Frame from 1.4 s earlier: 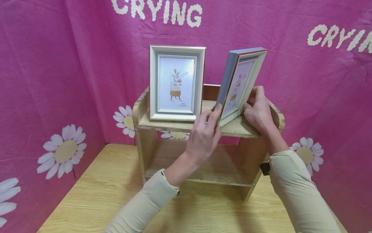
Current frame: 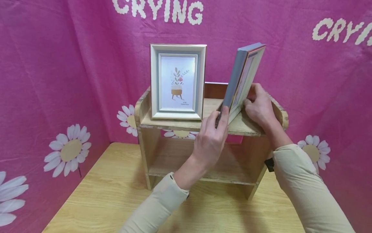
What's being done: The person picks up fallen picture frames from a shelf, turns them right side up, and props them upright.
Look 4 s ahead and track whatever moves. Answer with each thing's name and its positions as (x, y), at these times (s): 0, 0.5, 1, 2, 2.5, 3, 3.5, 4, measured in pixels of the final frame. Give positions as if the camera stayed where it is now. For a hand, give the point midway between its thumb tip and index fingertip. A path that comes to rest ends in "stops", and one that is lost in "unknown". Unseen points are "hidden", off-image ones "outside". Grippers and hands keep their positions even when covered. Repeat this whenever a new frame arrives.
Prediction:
left hand: (227, 116) (227, 116) (226, 116) (221, 111) (225, 112) (227, 114) (224, 114) (223, 117)
right hand: (247, 93) (268, 63) (237, 62) (233, 63) (236, 61) (238, 61) (234, 62) (231, 65)

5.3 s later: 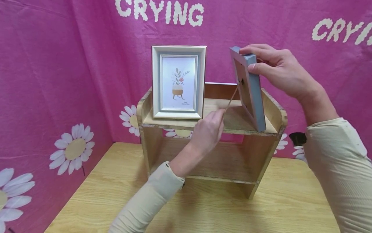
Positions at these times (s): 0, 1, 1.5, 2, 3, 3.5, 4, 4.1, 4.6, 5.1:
left hand: (225, 116) (228, 107) (227, 107) (228, 105) (225, 102) (223, 103) (245, 114) (252, 115) stops
right hand: (244, 62) (246, 64) (245, 65) (243, 64) (236, 62) (234, 61) (236, 59) (236, 60) (236, 60) (238, 58)

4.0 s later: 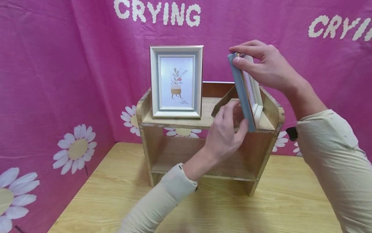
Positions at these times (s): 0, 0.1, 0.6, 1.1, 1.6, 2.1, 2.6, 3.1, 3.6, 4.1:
cream and blue picture frame with plant print: (246, 89) (246, 88) (246, 89) (246, 88) (244, 87) (242, 86) (240, 86) (239, 85) stops
left hand: (242, 111) (249, 112) (251, 113) (249, 112) (243, 112) (231, 110) (225, 109) (220, 107) (215, 105) (211, 106)
right hand: (231, 58) (232, 58) (231, 59) (233, 56) (230, 56) (227, 55) (232, 52) (237, 51) (239, 51) (241, 50)

